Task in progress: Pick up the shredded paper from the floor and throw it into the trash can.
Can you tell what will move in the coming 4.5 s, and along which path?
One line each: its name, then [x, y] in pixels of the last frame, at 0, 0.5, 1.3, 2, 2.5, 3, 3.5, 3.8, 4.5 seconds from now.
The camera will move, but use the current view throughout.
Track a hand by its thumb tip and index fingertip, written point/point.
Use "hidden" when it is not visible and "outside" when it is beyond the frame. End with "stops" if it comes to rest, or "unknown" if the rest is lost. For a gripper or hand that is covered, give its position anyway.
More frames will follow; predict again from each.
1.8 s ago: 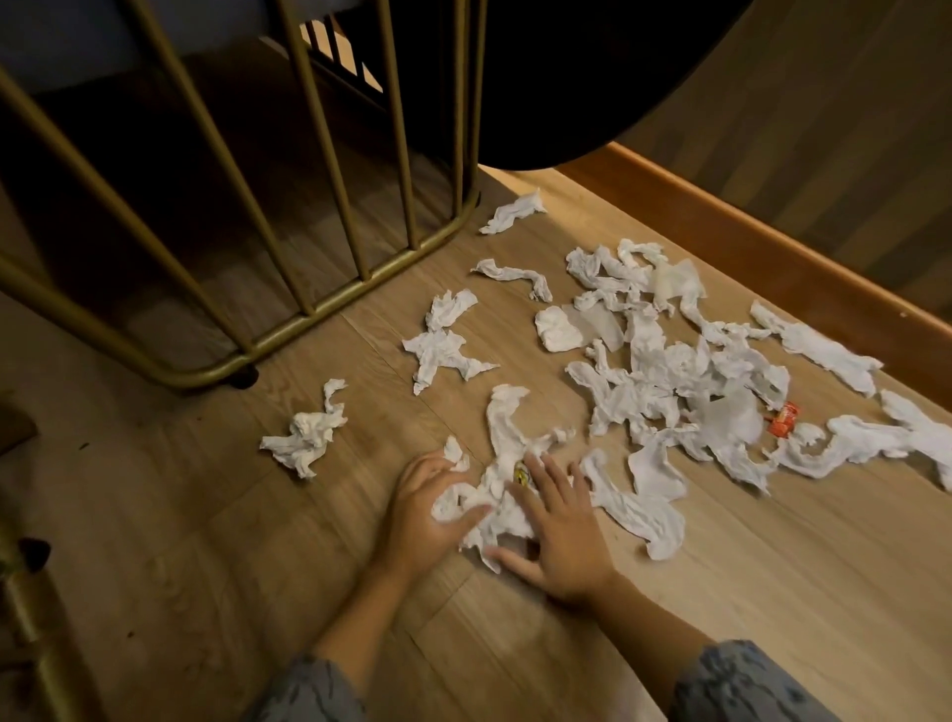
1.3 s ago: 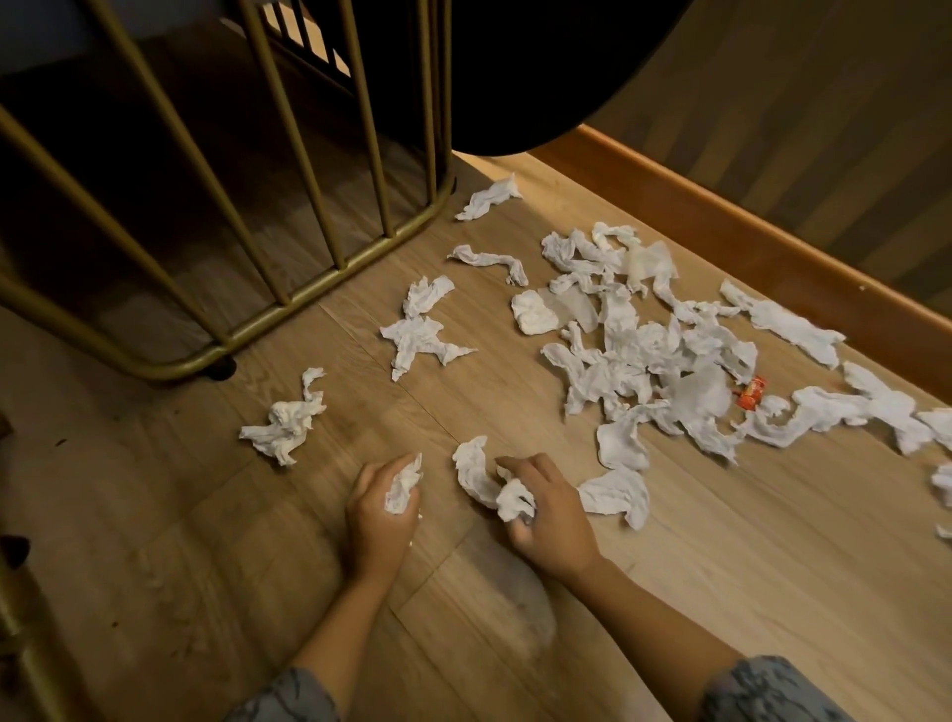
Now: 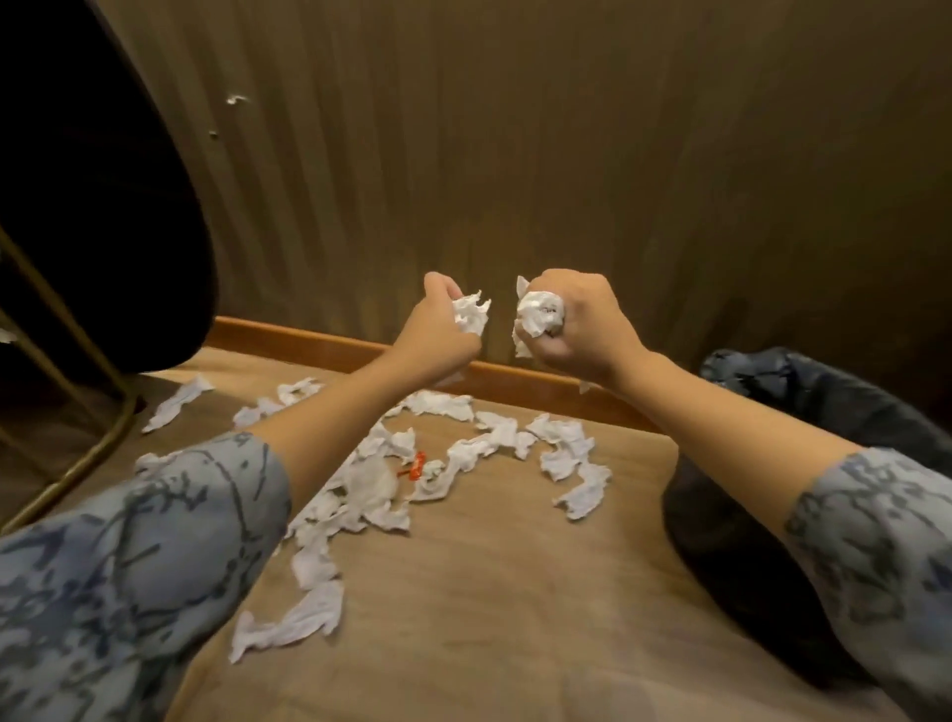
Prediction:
white shredded paper bunch: [470, 313] [780, 337] hidden hidden hidden hidden hidden hidden hidden
white shredded paper bunch: [538, 313] [871, 351] hidden hidden hidden hidden hidden hidden hidden
white shredded paper bunch: outside outside outside outside outside outside [148, 559] [268, 529] [217, 499]
white shredded paper bunch: [102, 547] [102, 547] [102, 547] [102, 547] [76, 553] [95, 560] [260, 530] [336, 555] [297, 549]
left hand: [478, 339]/[465, 296] [807, 297]/[806, 325] [525, 349]/[524, 343] [81, 481]/[84, 479] outside [7, 648]/[6, 629] [178, 534]/[155, 559] [289, 534]/[271, 534] [223, 500]/[229, 481]
right hand: [517, 315]/[533, 327] [910, 300]/[868, 361] [544, 353]/[541, 353] [158, 445]/[159, 448] [31, 618]/[71, 525] [67, 599]/[79, 575] [218, 516]/[223, 530] [310, 542]/[318, 529] [279, 541]/[278, 517]

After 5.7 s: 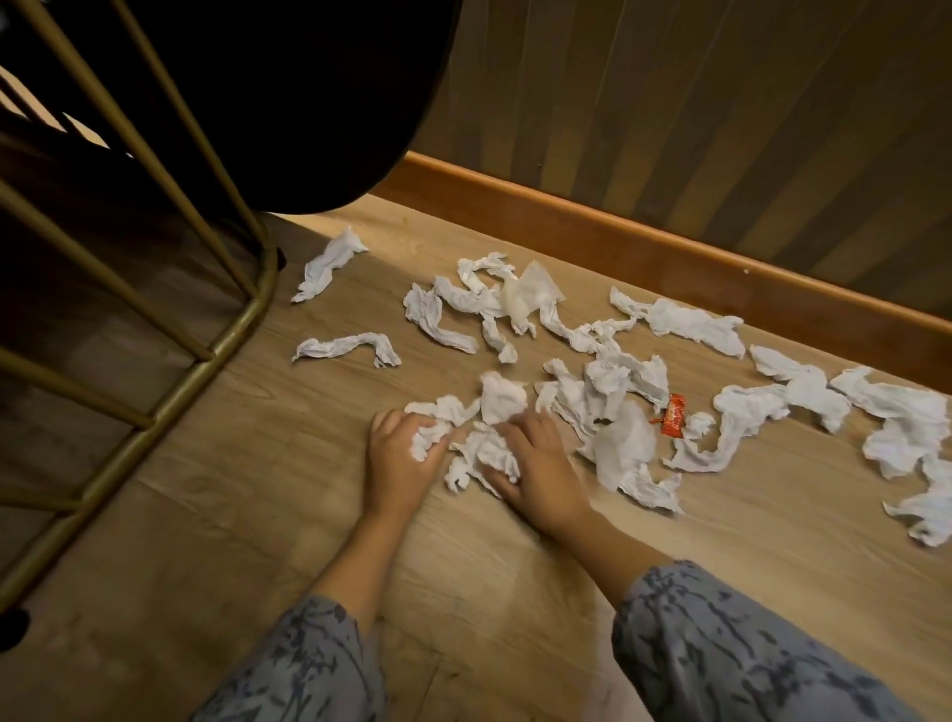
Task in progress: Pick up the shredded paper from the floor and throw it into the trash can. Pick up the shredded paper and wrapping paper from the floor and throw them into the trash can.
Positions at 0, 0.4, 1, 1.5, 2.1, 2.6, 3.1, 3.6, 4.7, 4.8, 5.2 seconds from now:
white shredded paper bunch: [430, 432] [418, 418] [508, 519] [539, 411] hidden outside hidden hidden hidden hidden hidden
white shredded paper bunch: [486, 453] [514, 449] [540, 553] [613, 435] outside outside hidden hidden hidden hidden hidden
white shredded paper bunch: [622, 439] [622, 439] [622, 439] [622, 439] [622, 439] [622, 439] [622, 439] [622, 439] [656, 373] [659, 377] [643, 369]
white shredded paper bunch: [910, 450] [910, 450] [910, 450] [910, 450] [910, 450] [910, 450] [910, 450] [910, 450] [835, 430] [825, 433] [834, 491]
left hand: [446, 433]/[433, 429] [433, 416]/[432, 400] [503, 511]/[507, 456] [529, 394]/[510, 390] outside outside outside outside [684, 384]/[659, 370] [688, 380]/[654, 391] [651, 378]/[650, 346]
right hand: [484, 461]/[496, 429] [503, 455]/[515, 439] [510, 574]/[532, 512] [592, 445]/[586, 404] outside outside outside outside [827, 433]/[855, 419] [809, 434]/[846, 421] [831, 478]/[837, 476]

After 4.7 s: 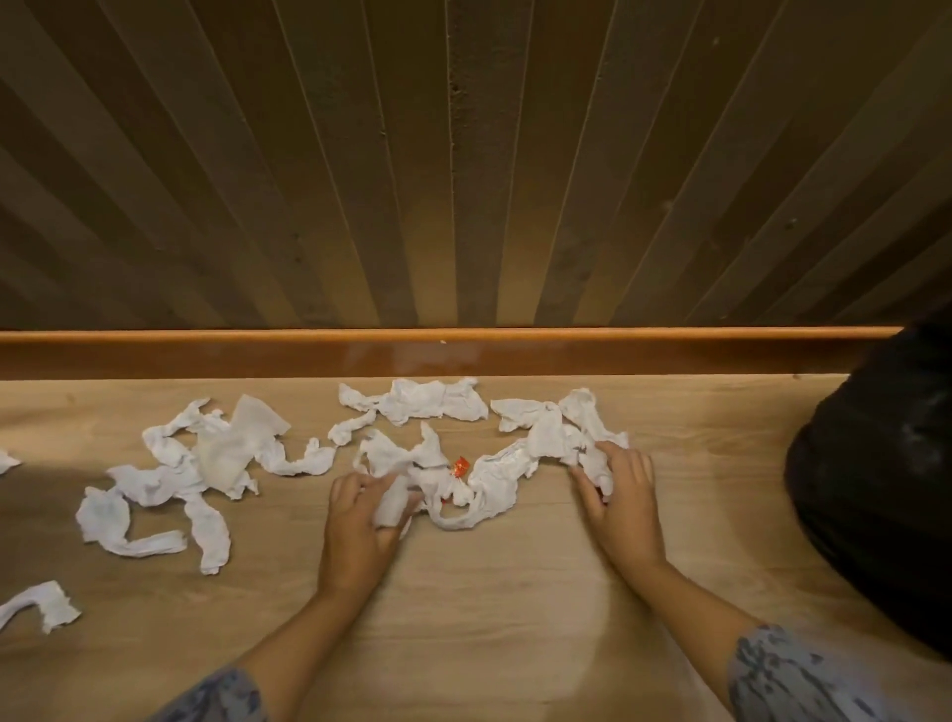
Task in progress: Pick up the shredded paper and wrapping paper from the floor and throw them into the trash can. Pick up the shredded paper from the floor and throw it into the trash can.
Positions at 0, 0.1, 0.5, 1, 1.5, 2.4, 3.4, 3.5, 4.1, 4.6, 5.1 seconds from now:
white shredded paper bunch: [393, 487] [392, 493] [370, 497] [378, 530] [351, 527] [382, 535] outside outside outside hidden hidden
white shredded paper bunch: [592, 454] [583, 463] [602, 526] [484, 492] [538, 515] [494, 539] outside outside outside hidden hidden
red candy wrapper: [461, 467] [461, 467] [461, 467] [461, 467] [391, 514] hidden hidden hidden hidden hidden outside
left hand: [417, 493]/[403, 474] [412, 494]/[400, 504] [389, 495]/[371, 464] [408, 526]/[386, 509] [378, 513]/[365, 484] [396, 534]/[395, 505] outside outside outside outside [384, 281]/[388, 253]
right hand: [577, 472]/[596, 444] [559, 482]/[590, 449] [588, 522]/[589, 524] [449, 516]/[480, 455] [526, 519]/[519, 481] [488, 554]/[487, 536] outside outside outside outside [511, 319]/[494, 322]

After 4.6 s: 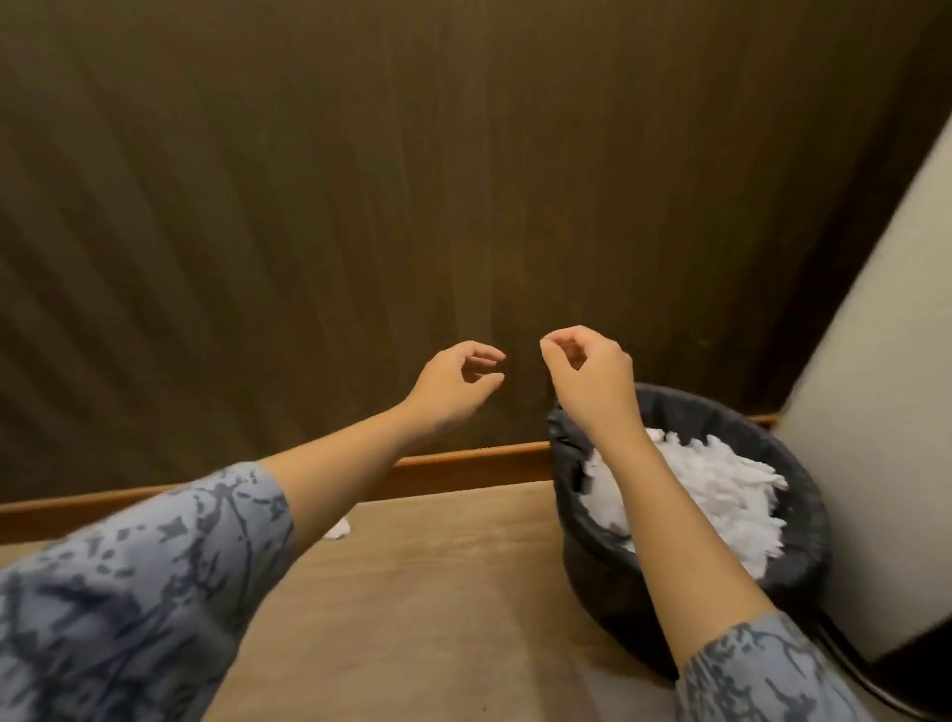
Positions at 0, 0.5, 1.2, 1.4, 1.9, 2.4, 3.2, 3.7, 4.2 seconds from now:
white shredded paper bunch: outside outside outside outside outside [139, 607] [187, 582] [340, 506] [553, 400]
white shredded paper bunch: [137, 584] [137, 584] [129, 588] [131, 591] [148, 654] [303, 521] [269, 563] [414, 464] [667, 416]
left hand: [504, 369]/[504, 351] [196, 431]/[201, 420] outside outside [10, 672]/outside [148, 585]/[144, 591] [180, 569]/[194, 551] [323, 437]/[337, 456] [581, 392]/[578, 379]
right hand: [548, 337]/[543, 336] [232, 439]/[234, 442] [62, 632]/[103, 562] [37, 645]/[98, 569] [114, 672]/[107, 665] [276, 513]/[278, 509] [231, 561]/[243, 537] [366, 465]/[378, 459] [642, 406]/[639, 417]

